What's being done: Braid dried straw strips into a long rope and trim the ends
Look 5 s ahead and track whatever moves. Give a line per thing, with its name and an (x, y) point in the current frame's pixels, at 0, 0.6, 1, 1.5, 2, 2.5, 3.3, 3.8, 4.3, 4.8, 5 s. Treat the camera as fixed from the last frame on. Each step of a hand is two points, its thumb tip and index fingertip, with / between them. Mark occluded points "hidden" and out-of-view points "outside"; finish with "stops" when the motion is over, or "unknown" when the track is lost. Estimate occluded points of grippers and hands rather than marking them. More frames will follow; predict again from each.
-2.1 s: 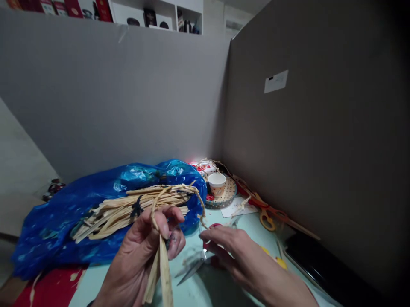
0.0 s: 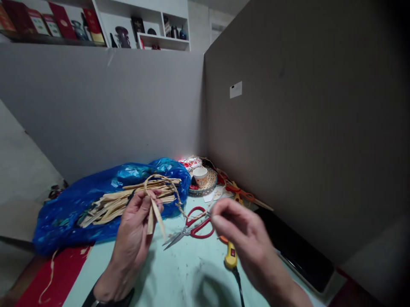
braided straw rope: (146, 188) (192, 201) (178, 192) (197, 201) (191, 196) (180, 199) (184, 200) (206, 210) (209, 209) (197, 207) (192, 201)
pink binder clip: hidden (206, 220) (191, 208) (197, 225) (201, 216) (200, 222) (210, 227) (218, 221) (218, 218) (212, 217) (204, 214)
left hand: (157, 195)/(153, 196) (205, 211)/(198, 218) (191, 200)/(185, 208) (202, 206)/(203, 212) (198, 201)/(197, 210) (201, 214)/(189, 219) (200, 205)/(193, 218) (206, 215)/(208, 218) (213, 222)/(217, 228) (200, 218)/(200, 226) (197, 213)/(197, 217)
right hand: (212, 216)/(215, 226) (216, 225)/(212, 225) (223, 208)/(224, 215) (226, 194)/(226, 201) (228, 180)/(229, 185) (209, 231)/(208, 225) (217, 233)/(219, 229) (224, 222)/(224, 216) (221, 212)/(216, 215) (223, 225)/(216, 225) (233, 217)/(227, 221)

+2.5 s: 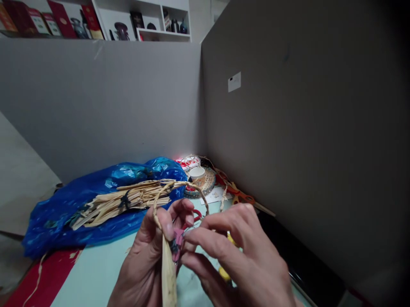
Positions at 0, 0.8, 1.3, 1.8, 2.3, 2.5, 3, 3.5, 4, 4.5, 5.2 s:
braided straw rope: (156, 210) (162, 211) (191, 220) (195, 219) (183, 215) (179, 207) (149, 192) (160, 204) (173, 220) (166, 213) (175, 217)
pink binder clip: (177, 240) (191, 244) (205, 234) (205, 230) (196, 231) (191, 223) (162, 209) (172, 226) (174, 239) (184, 219) (183, 212)
left hand: (179, 230)/(165, 235) (180, 218)/(171, 233) (191, 227)/(194, 230) (199, 236)/(204, 243) (184, 230)/(184, 239) (183, 223)/(183, 227) (152, 204)/(151, 204) (160, 215)/(158, 229) (168, 232)/(170, 250) (162, 220)/(165, 230) (169, 227)/(170, 241)
right hand: (188, 252)/(186, 245) (201, 251)/(202, 248) (212, 235)/(212, 228) (209, 223)/(203, 226) (209, 240)/(200, 241) (220, 232)/(212, 238) unknown

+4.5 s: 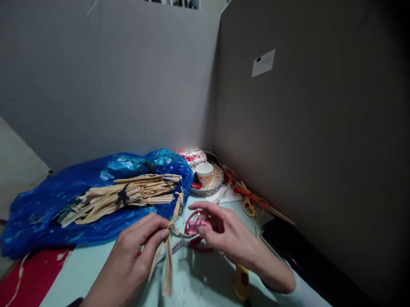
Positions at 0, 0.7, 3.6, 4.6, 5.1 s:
braided straw rope: (174, 218) (184, 223) hidden (181, 209) (181, 210)
pink binder clip: (196, 227) (196, 219) hidden (181, 219) (183, 223)
left hand: (171, 229)/(174, 241) (176, 235)/(176, 251) unknown
right hand: (197, 231)/(187, 212) (200, 212)/(197, 211) (187, 195)/(178, 187) (184, 197)/(181, 194) (188, 214)/(185, 219)

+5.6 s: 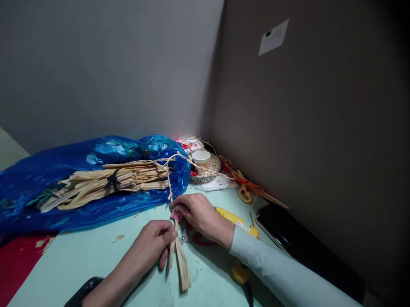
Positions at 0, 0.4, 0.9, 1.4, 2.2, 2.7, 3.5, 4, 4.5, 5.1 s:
braided straw rope: (171, 198) (175, 203) (174, 199) (170, 195) (167, 189) (168, 191) (167, 194) stops
red-handled scissors: (193, 238) (196, 232) (213, 212) (217, 196) (225, 201) stops
pink binder clip: (177, 216) (181, 220) (176, 213) (175, 207) (169, 197) (172, 200) (173, 203) stops
left hand: (180, 231)/(172, 244) (181, 237)/(172, 252) (174, 232)/(169, 244) (179, 224)/(173, 237) (174, 211)/(167, 222) (176, 213)/(170, 226) (178, 218)/(173, 231) (181, 218)/(185, 221) (181, 217)/(181, 226) (178, 220)/(181, 226)
right hand: (181, 208)/(174, 215) (201, 220)/(195, 219) (222, 200)/(223, 204) (225, 198)/(220, 198) (186, 210)/(172, 206) (194, 208)/(173, 191) (191, 212)/(185, 202) (182, 235)/(178, 211) (176, 235)/(178, 211) (176, 235)/(176, 211)

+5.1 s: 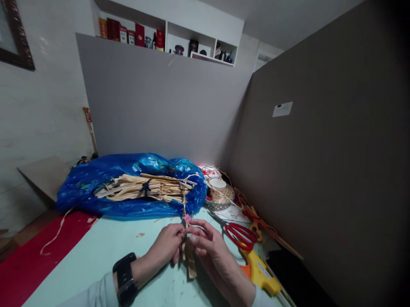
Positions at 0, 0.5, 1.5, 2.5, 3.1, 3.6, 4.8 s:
left hand: (190, 234)/(191, 241) (189, 232)/(184, 242) (188, 232)/(183, 241) (192, 232)/(183, 241) (197, 235)/(189, 242) (197, 238)/(189, 243) (188, 238)/(184, 248)
right hand: (192, 238)/(192, 221) (193, 234)/(192, 224) (192, 232)/(198, 244) (216, 225)/(218, 235) (191, 237)/(188, 240) (193, 233)/(192, 240) (192, 238)/(190, 249)

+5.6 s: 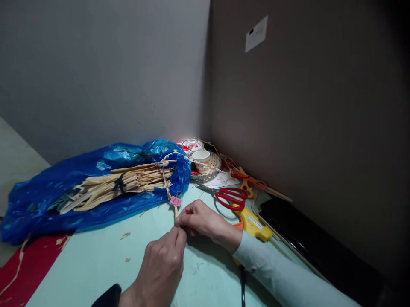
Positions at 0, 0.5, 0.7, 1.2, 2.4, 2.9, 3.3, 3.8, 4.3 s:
left hand: (177, 241)/(186, 243) (182, 216)/(180, 229) (186, 220)/(180, 231) (182, 220)/(174, 234) (179, 220)/(169, 229) stops
right hand: (179, 223)/(184, 231) (180, 223)/(181, 228) (181, 224)/(182, 232) (181, 224)/(183, 239) (180, 217)/(177, 212) (241, 176)/(242, 172) (244, 186)/(245, 177) (235, 165)/(236, 162) (234, 178)/(235, 173)

